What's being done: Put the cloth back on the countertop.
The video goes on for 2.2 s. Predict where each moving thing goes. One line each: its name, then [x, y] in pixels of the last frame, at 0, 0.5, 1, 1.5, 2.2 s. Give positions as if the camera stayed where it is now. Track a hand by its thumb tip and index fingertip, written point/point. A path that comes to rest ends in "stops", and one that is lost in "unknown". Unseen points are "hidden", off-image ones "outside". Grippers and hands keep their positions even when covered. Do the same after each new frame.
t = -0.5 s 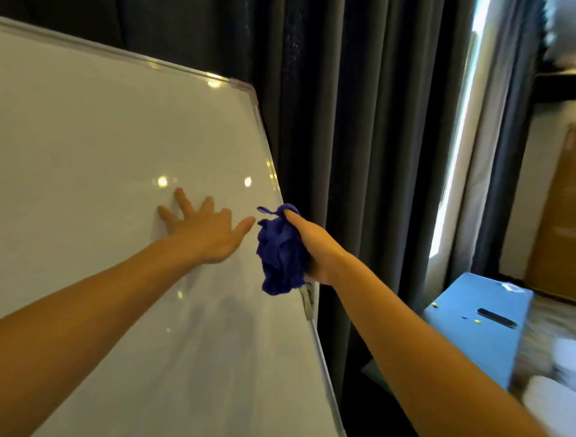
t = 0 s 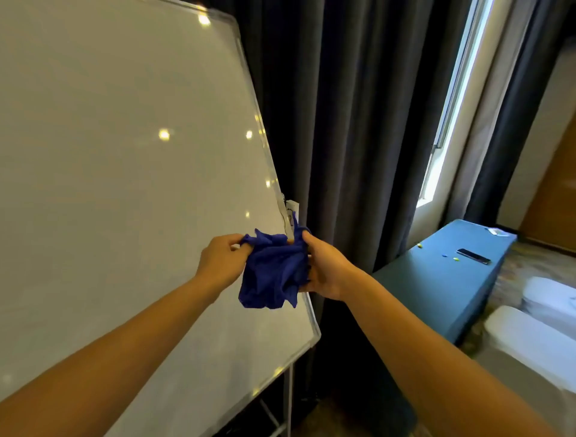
blue cloth: [274, 268] [443, 310] [449, 296] [419, 274] [410, 307]
left hand: [250, 241]/[258, 247] [417, 259]/[415, 267] [424, 283]/[413, 279] [407, 298]/[411, 296] [411, 330]/[398, 333]
right hand: [305, 234]/[286, 245] [463, 265]/[453, 268] [471, 272]/[479, 266] [458, 280]/[458, 276] [435, 297]/[427, 294]

